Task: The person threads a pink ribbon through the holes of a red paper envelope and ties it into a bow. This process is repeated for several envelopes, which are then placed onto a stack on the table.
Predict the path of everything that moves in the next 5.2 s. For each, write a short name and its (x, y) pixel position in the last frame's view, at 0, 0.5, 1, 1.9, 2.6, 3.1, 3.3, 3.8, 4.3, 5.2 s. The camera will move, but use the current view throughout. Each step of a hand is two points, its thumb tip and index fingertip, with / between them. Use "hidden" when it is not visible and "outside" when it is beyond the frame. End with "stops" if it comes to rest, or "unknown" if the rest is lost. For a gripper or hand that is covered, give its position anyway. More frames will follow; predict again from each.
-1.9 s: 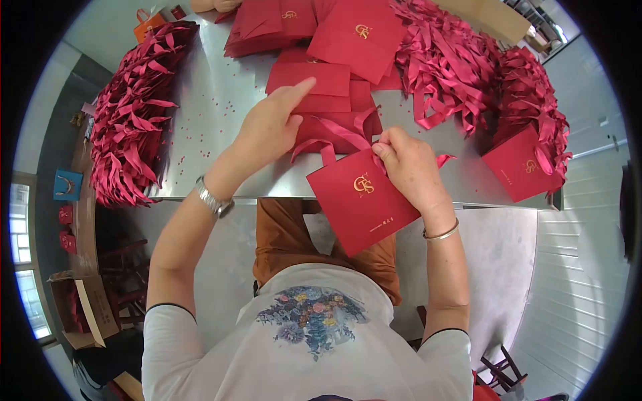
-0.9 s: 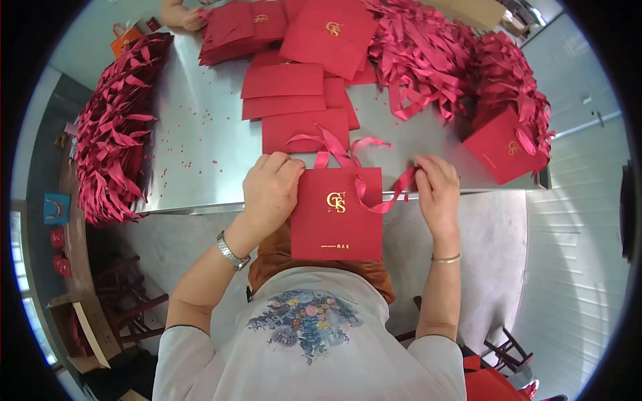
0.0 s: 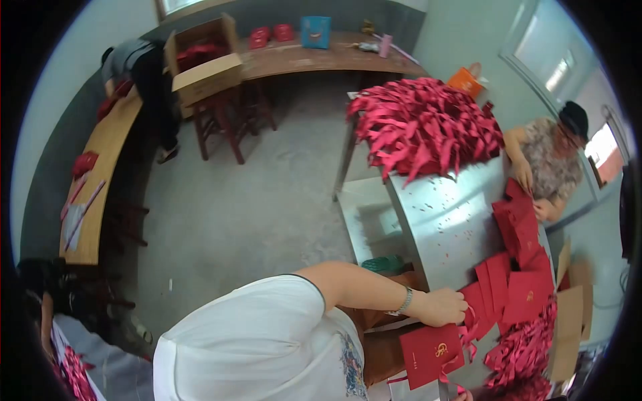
red paper gift bag with gold logo: (432, 355) (432, 347) (432, 340) (431, 342) (436, 348) (448, 346) (468, 345) (476, 344) (470, 345) (469, 341)
pink satin ribbon: (446, 375) hidden hidden hidden (466, 339) (473, 338) (481, 342) (497, 350) (496, 353) (489, 352)

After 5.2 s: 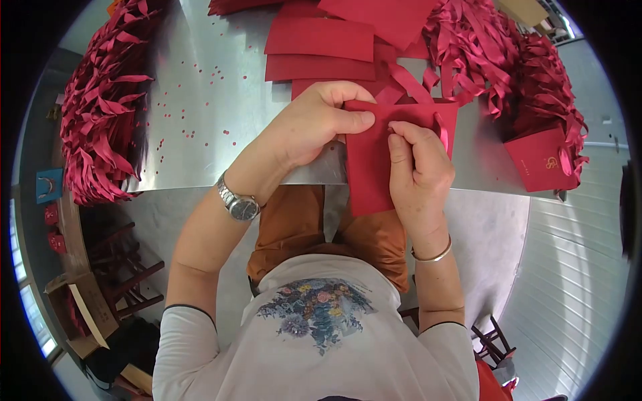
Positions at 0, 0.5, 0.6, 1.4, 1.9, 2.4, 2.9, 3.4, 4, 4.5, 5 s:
red paper gift bag with gold logo: (391, 155) (383, 162) (382, 162) (395, 170) (389, 173) (395, 164) (388, 161) (384, 163) stops
pink satin ribbon: (441, 130) (433, 126) (433, 127) (444, 121) (438, 114) (443, 130) (435, 120) (426, 118) (419, 114) stops
left hand: (371, 119)/(378, 111) (367, 127)/(372, 117) (366, 128)/(372, 119) (377, 139)/(383, 118) (372, 138)/(380, 124) (374, 130)/(383, 124) (372, 129)/(380, 120) (369, 133)/(374, 126) (364, 132)/(370, 119) (368, 131)/(376, 117) (370, 122)/(377, 116)
right hand: (392, 134)/(395, 127) (383, 138)/(390, 129) (382, 138)/(388, 132) (393, 140)/(397, 136) (393, 138)/(393, 135) (393, 147)/(394, 138) (393, 135)/(393, 128) (390, 133)/(391, 128) stops

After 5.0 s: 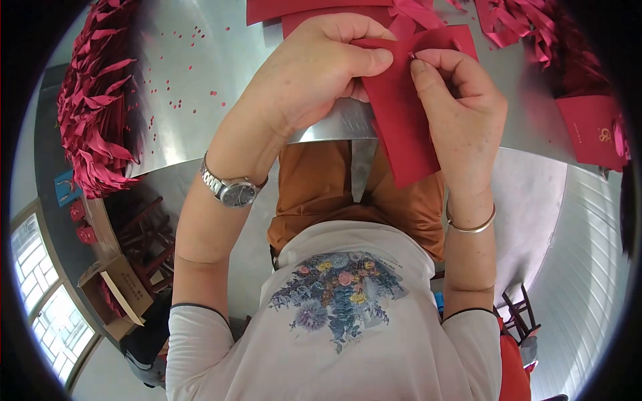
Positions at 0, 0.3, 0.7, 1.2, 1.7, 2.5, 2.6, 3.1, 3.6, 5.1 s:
red paper gift bag with gold logo: (411, 110) (409, 111) (411, 111) (411, 110) (407, 108) (436, 84) (429, 76) (408, 109) (427, 88) (402, 77)
pink satin ribbon: (456, 46) (453, 45) (451, 46) (462, 58) (455, 49) (456, 33) (455, 32) (453, 20) (468, 56) (397, 48)
left hand: (390, 55)/(400, 47) (387, 54)/(400, 49) (384, 65)/(401, 56) (393, 48)/(398, 48) (378, 48)/(390, 47) (380, 69)/(391, 58) (378, 64)/(393, 49) (355, 57)/(368, 55) (351, 72)/(366, 67) (279, 45)/(308, 18)
right hand: (417, 65)/(419, 57) (415, 65)/(416, 57) (416, 64)/(417, 58) (412, 84)/(413, 77) (404, 74)/(408, 67) (404, 63)/(416, 62) (407, 55)/(415, 45) (382, 86)/(395, 58) (379, 104)/(387, 60) (432, 69)/(452, 55)

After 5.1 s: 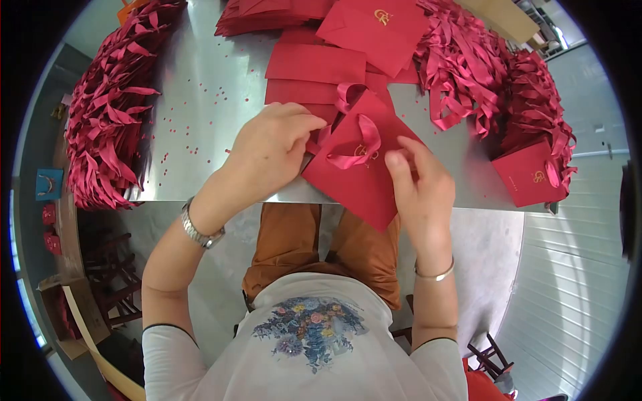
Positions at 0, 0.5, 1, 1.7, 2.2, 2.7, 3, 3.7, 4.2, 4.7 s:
red paper gift bag with gold logo: (366, 162) (354, 175) (349, 184) (352, 180) (367, 206) (357, 227) (356, 226) (390, 194) (532, 188) (522, 182)
pink satin ribbon: (365, 143) (339, 167) (341, 165) (339, 155) (376, 179) (377, 207) (372, 202) (408, 165) (551, 182) (545, 179)
left hand: (293, 131)/(315, 116) (294, 155)/(303, 149) (278, 135)/(281, 133) (300, 185)/(285, 177) (319, 174)/(311, 168) (333, 177)/(334, 168) (330, 177)/(334, 172) (339, 128)/(346, 121) (355, 136)/(359, 122) (313, 122)/(320, 110)
right hand: (385, 157)/(400, 146) (373, 134)/(381, 129) (347, 190)/(372, 163) (353, 187)/(372, 167) (427, 172)/(450, 146) (399, 180)/(399, 191) (412, 169)/(401, 181) (462, 232)/(457, 209) (549, 207)/(553, 201) (529, 199)/(543, 215)

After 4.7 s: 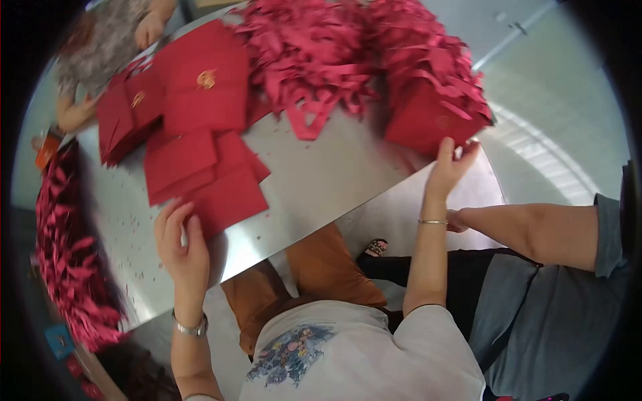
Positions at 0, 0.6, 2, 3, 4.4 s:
red paper gift bag with gold logo: (227, 203) (227, 203) (227, 203) (259, 225) (256, 205)
left hand: (192, 218)/(189, 206) (184, 227)/(181, 215) (196, 233)/(181, 216) (194, 225)/(179, 209) (226, 183)/(215, 171)
right hand: (448, 139)/(475, 142) (428, 226)/(442, 209) (332, 239)/(328, 226) (273, 248)/(277, 190) (324, 161)/(333, 163)

